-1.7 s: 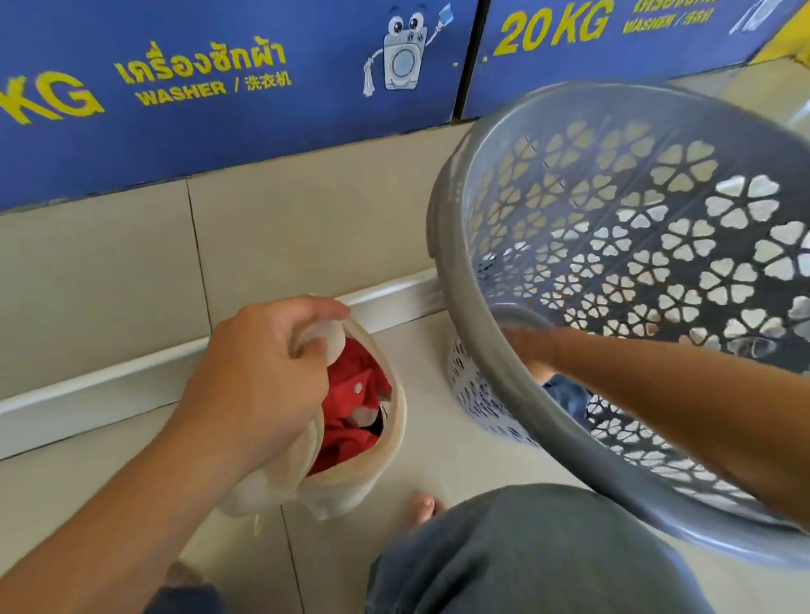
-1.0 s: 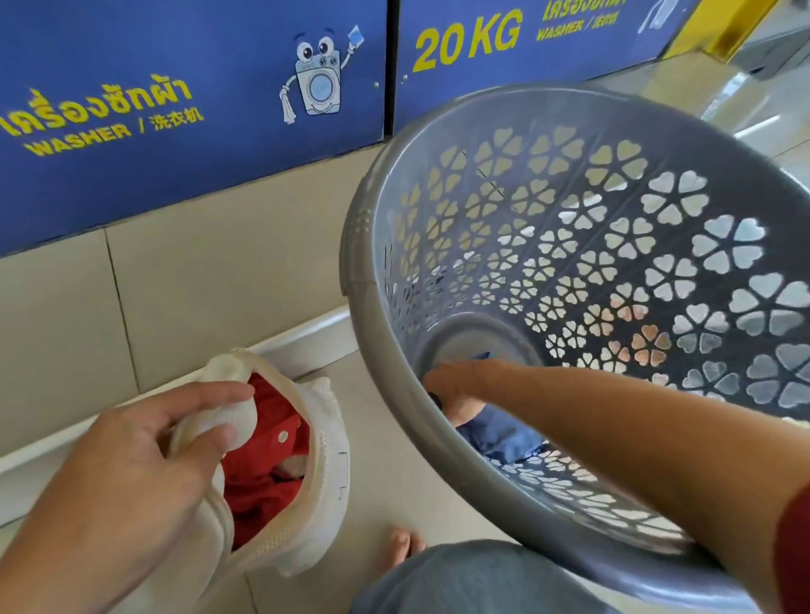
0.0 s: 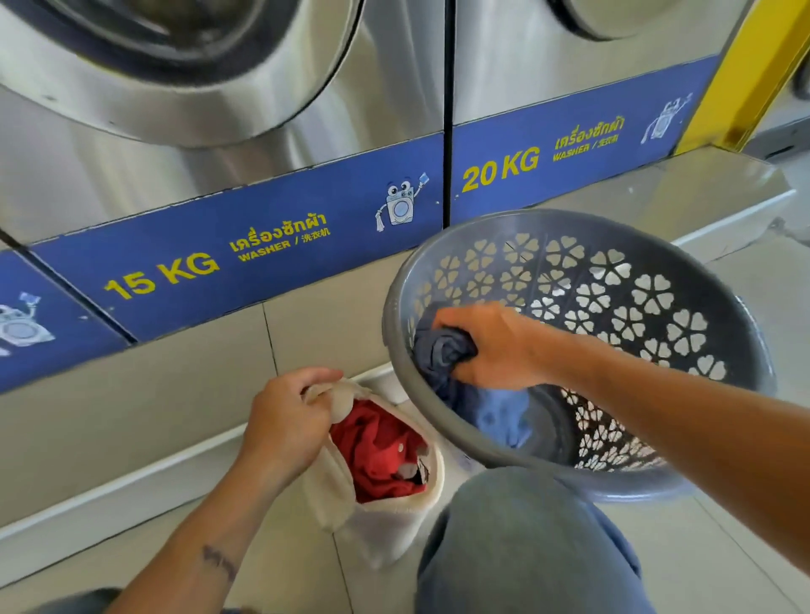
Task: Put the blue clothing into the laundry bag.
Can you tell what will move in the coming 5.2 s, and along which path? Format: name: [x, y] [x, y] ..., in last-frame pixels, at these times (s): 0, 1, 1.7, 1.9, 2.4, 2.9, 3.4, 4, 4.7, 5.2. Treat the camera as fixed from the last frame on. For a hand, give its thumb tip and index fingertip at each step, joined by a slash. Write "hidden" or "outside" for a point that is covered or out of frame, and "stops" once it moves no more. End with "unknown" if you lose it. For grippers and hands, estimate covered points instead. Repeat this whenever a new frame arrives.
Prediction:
white mesh laundry bag: [377, 479] [300, 553] [313, 546] [310, 540] [294, 549] [310, 540] [311, 533] [287, 524] [297, 489] [296, 524]
blue garment: [475, 386] [377, 413] [336, 472] [359, 471] [356, 472] [330, 487] [307, 458] [316, 500] [312, 499] [346, 490]
red garment: [380, 449] hidden hidden hidden [283, 465] hidden hidden hidden [281, 451] hidden
left hand: [323, 395]/[344, 370] [250, 444]/[258, 402] [250, 437]/[263, 409] [260, 440]/[276, 411] [259, 439]/[277, 420] [263, 432]/[278, 413] [249, 412]/[264, 388] [259, 413]/[272, 389] [252, 417]/[266, 392] [280, 412]/[295, 400]
right hand: [457, 369]/[439, 345] [286, 448]/[310, 422] [349, 449]/[346, 393] [357, 470]/[374, 436] [292, 517]/[287, 522] [390, 477]/[400, 431] [306, 440]/[308, 445] [323, 447]/[322, 415] [291, 591]/[266, 509] [343, 458]/[347, 438]

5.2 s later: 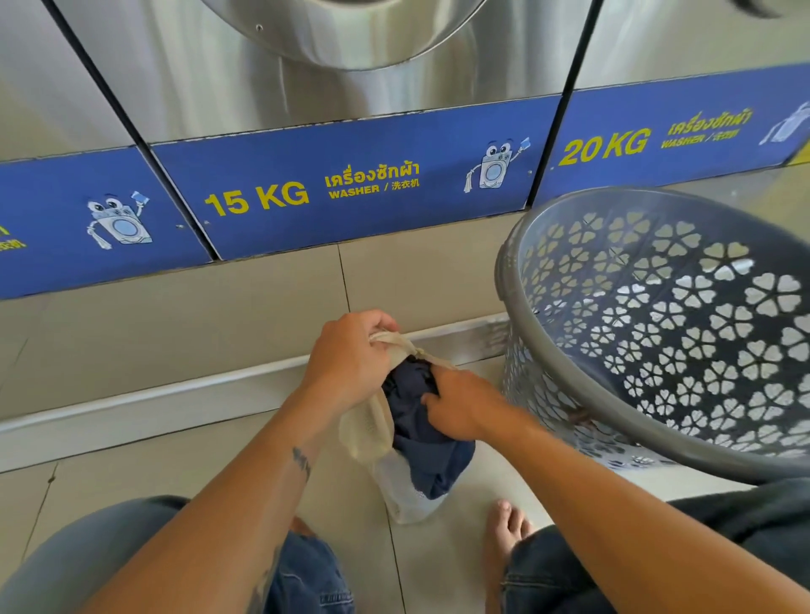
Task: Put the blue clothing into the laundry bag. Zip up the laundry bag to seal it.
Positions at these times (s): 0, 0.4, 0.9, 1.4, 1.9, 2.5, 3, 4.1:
white mesh laundry bag: [395, 443] [387, 451] [392, 448] [392, 440] [389, 453] [402, 450] [401, 444] [382, 474]
blue garment: [424, 428] [402, 420] [404, 397] [409, 391] [396, 404] [417, 404] [409, 416] [364, 476]
left hand: [391, 340]/[404, 332] [380, 366]/[406, 349] [360, 357]/[389, 321] [375, 347]/[385, 321] [375, 353]/[393, 343] [387, 366]/[408, 364] [375, 371]/[402, 376] [368, 403]/[391, 397]
right hand: [427, 398]/[427, 381] [407, 477]/[414, 417] [402, 451]/[404, 406] [403, 438]/[396, 396] [417, 416]/[409, 393] [434, 432]/[434, 426] [422, 354]/[401, 339] [408, 399]/[395, 406]

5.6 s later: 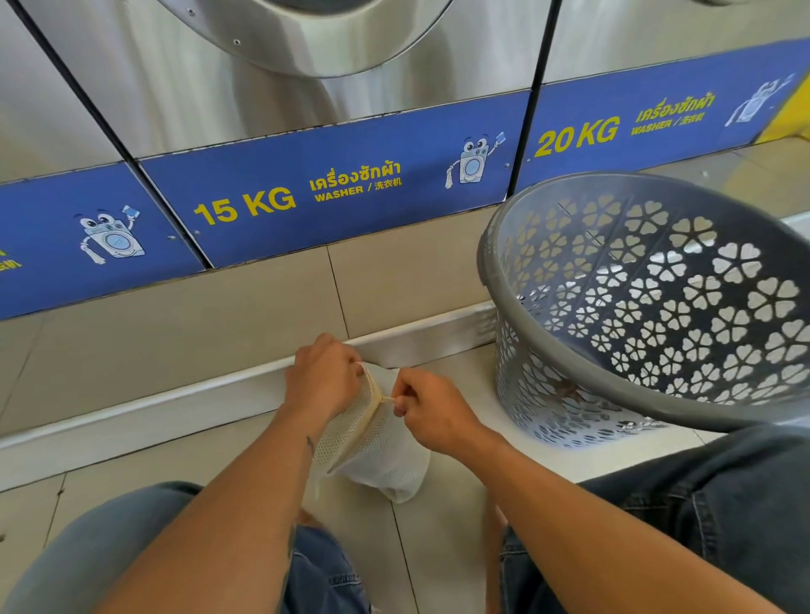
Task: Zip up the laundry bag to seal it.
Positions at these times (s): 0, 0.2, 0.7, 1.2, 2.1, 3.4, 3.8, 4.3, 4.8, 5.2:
white mesh laundry bag: [373, 437] [362, 431] [353, 428] [357, 426] [358, 419] [364, 425] stops
left hand: [353, 359]/[361, 368] [334, 357]/[342, 363] [354, 399]/[354, 412] [371, 412]/[380, 428] [345, 391]/[359, 392] [392, 417]/[393, 433] [388, 431]/[400, 423] [393, 434]/[399, 424] [390, 423]/[383, 431] [389, 409]/[381, 423]
right hand: [410, 403]/[397, 409] [406, 423]/[390, 431] [400, 415]/[386, 421] [390, 429]/[379, 433] [386, 446]/[382, 442] [398, 452]/[396, 440] [397, 445]/[397, 438] [394, 449]/[398, 438] [386, 430]/[387, 443] [386, 439]/[385, 448]

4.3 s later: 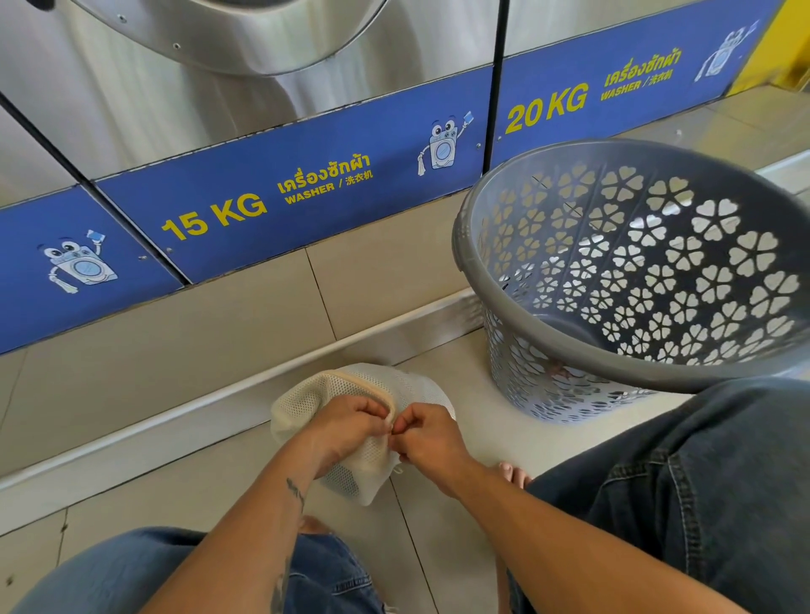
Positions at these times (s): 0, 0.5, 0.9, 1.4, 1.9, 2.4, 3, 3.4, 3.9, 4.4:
white mesh laundry bag: [362, 425] [361, 425] [360, 427] [360, 422] [355, 417] [358, 413] [405, 408] [399, 425] [381, 434] [373, 416]
left hand: [387, 432]/[392, 422] [383, 422]/[378, 430] [381, 408]/[374, 423] [377, 394]/[369, 413] [360, 389]/[356, 406] [356, 373]/[352, 396] [399, 373]/[390, 390] [325, 438]/[329, 437] [385, 449]/[320, 406] [358, 422]/[318, 392]
right hand: [390, 447]/[393, 436] [380, 429]/[382, 442] [381, 438]/[380, 447] [395, 431]/[383, 426] [384, 451]/[362, 439] [376, 441]/[374, 448] [440, 466]/[435, 467] [441, 456]/[442, 444] [403, 437]/[453, 392] [392, 413]/[421, 374]

